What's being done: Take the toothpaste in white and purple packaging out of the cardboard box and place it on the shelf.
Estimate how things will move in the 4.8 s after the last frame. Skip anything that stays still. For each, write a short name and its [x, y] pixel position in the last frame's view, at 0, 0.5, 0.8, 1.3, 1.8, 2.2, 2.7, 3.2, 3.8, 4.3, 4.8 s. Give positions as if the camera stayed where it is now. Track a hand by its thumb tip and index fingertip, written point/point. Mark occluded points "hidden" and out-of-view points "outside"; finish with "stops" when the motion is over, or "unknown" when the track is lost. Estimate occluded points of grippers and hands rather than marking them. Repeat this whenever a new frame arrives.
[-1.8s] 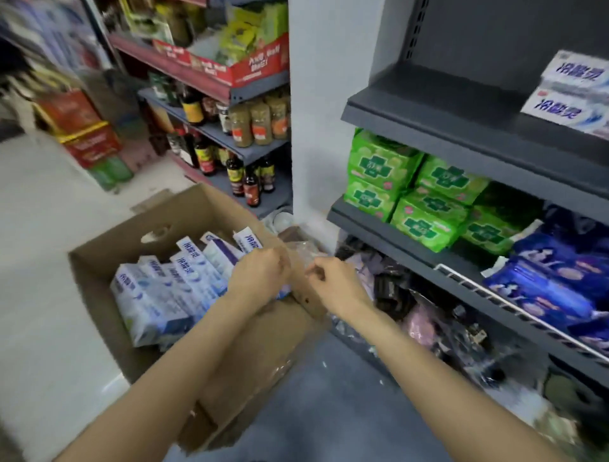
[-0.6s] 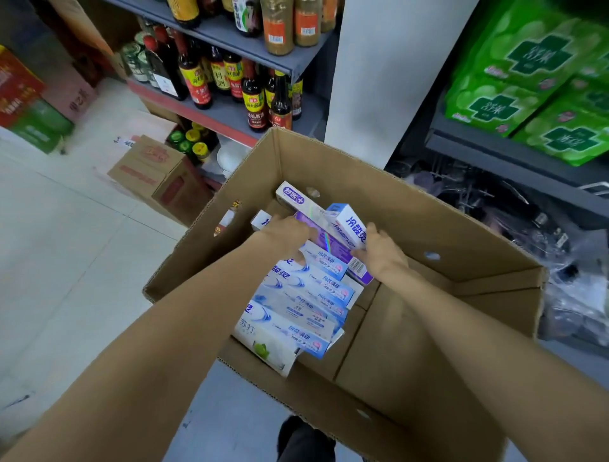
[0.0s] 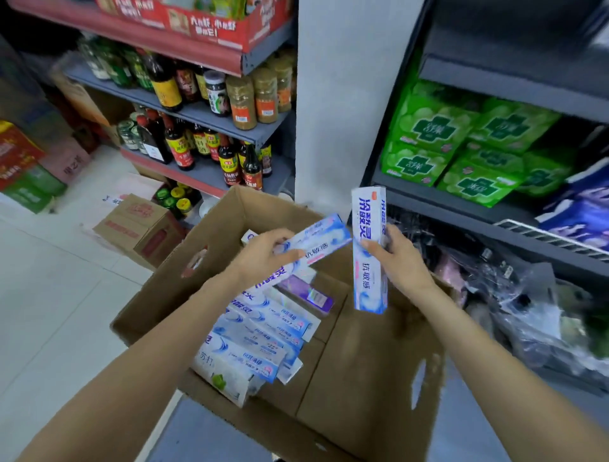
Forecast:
white and blue toothpaste box: [298, 253] [582, 199] outside outside outside outside stops
white and blue toothpaste box: [369, 250] [606, 209] outside outside outside outside outside outside outside stops
left hand: [304, 250]/[302, 248] [570, 179]/[574, 188] outside outside outside outside outside outside outside [380, 258]/[364, 262] [227, 306]/[226, 291]
right hand: [361, 239]/[366, 231] outside/[606, 185] outside outside outside outside outside outside outside [435, 275]/[425, 285] [277, 304]/[280, 291]

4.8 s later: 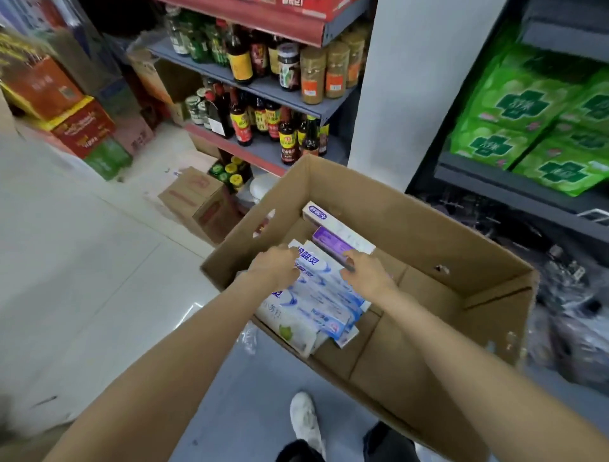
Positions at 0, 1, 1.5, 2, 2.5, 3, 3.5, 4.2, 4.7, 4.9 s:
white and blue toothpaste box: [306, 291] [335, 263] [459, 187] outside outside outside outside hidden hidden hidden
white and blue toothpaste box: [326, 273] [382, 256] [507, 207] outside outside outside outside outside outside outside
left hand: [295, 266]/[293, 253] [325, 260]/[321, 246] [449, 164]/[447, 185] outside outside outside outside outside outside outside
right hand: [343, 269]/[344, 258] [378, 265]/[394, 266] [511, 221]/[516, 214] outside outside outside outside outside outside outside

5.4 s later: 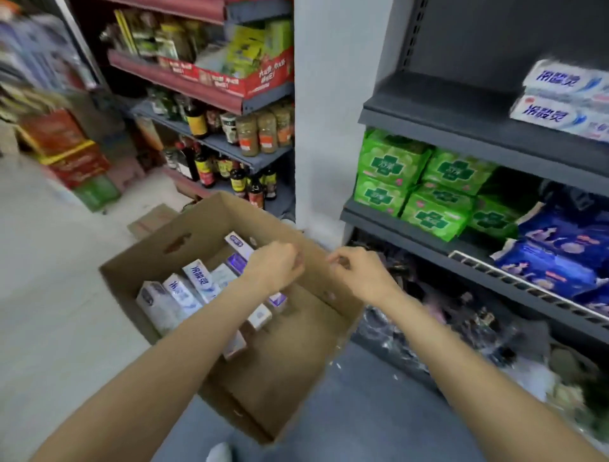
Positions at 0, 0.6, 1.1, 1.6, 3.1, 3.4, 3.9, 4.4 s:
white and blue toothpaste box: [185, 297] [185, 297] [184, 308] [194, 303] [605, 101] [596, 87] [585, 96] [577, 96]
white and blue toothpaste box: [206, 284] [206, 284] [216, 297] [237, 290] outside outside outside [604, 68]
left hand: [299, 260]/[295, 261] [185, 310]/[197, 288] [192, 310]/[205, 294] [192, 304]/[200, 286] [595, 107]/[597, 78] [593, 75]/[601, 55] [564, 74]/[553, 50] [539, 47]/[538, 65]
right hand: [334, 264]/[324, 262] [202, 296]/[225, 287] [218, 313]/[230, 320] [243, 314]/[253, 312] outside outside outside outside

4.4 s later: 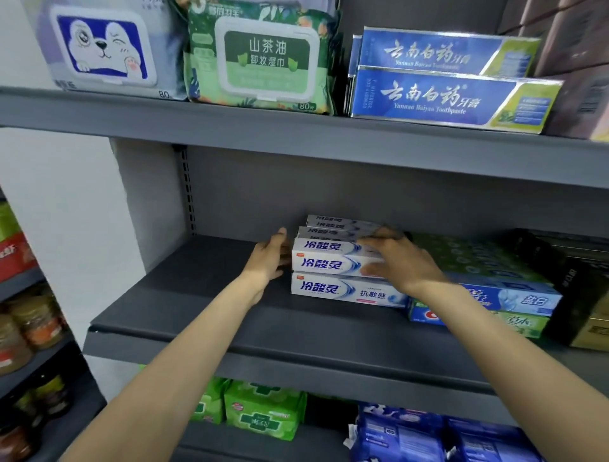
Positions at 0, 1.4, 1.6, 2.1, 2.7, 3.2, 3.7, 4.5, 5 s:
white and purple toothpaste box: outside outside outside outside outside outside outside [149, 437] [212, 249]
white and purple toothpaste box: outside outside outside outside outside outside outside [250, 419] [305, 234]
left hand: [286, 230]/[296, 241] outside outside outside outside outside outside [167, 393]/[176, 411] [220, 225]/[218, 243]
right hand: [361, 264]/[355, 231] outside outside outside outside outside outside outside [310, 267]/[308, 243]

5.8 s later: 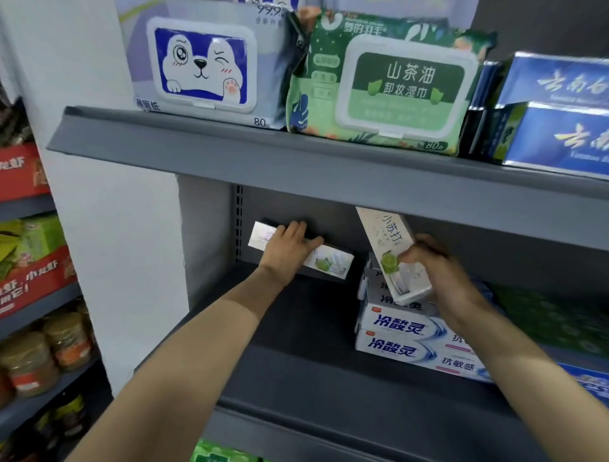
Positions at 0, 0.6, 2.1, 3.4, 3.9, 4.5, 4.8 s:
white and purple toothpaste box: [301, 251] [302, 271] [286, 261] hidden hidden hidden hidden
white and purple toothpaste box: [392, 248] [338, 241] [293, 283] hidden hidden hidden hidden
left hand: [292, 253]/[321, 228] [290, 263]/[309, 248] [257, 272]/[258, 255] outside outside outside outside
right hand: [397, 259]/[395, 247] [350, 251]/[345, 237] [303, 290]/[299, 268] outside outside outside outside

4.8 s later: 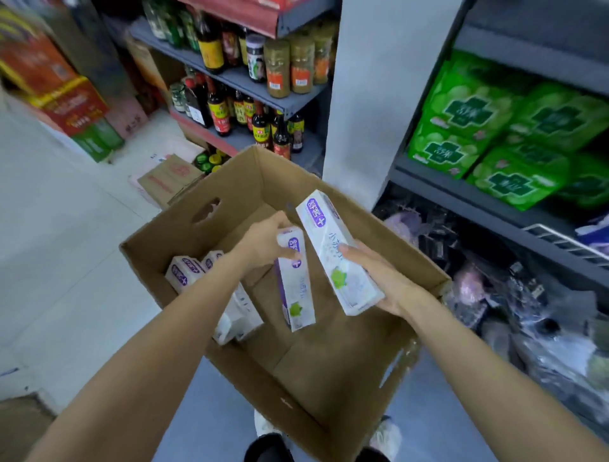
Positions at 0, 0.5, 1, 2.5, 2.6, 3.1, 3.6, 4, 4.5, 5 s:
white and purple toothpaste box: [295, 278] [583, 68] outside outside outside outside hidden hidden hidden hidden
white and purple toothpaste box: [339, 252] outside outside outside outside outside outside outside hidden hidden
left hand: [300, 255]/[287, 233] [509, 51]/[472, 51] outside outside outside outside outside [506, 124]/[491, 125] [269, 282]/[251, 273] [197, 290]/[216, 278]
right hand: [339, 246]/[329, 238] outside outside outside outside outside outside [532, 133]/[512, 134] [320, 290]/[312, 288] [238, 288]/[247, 280]

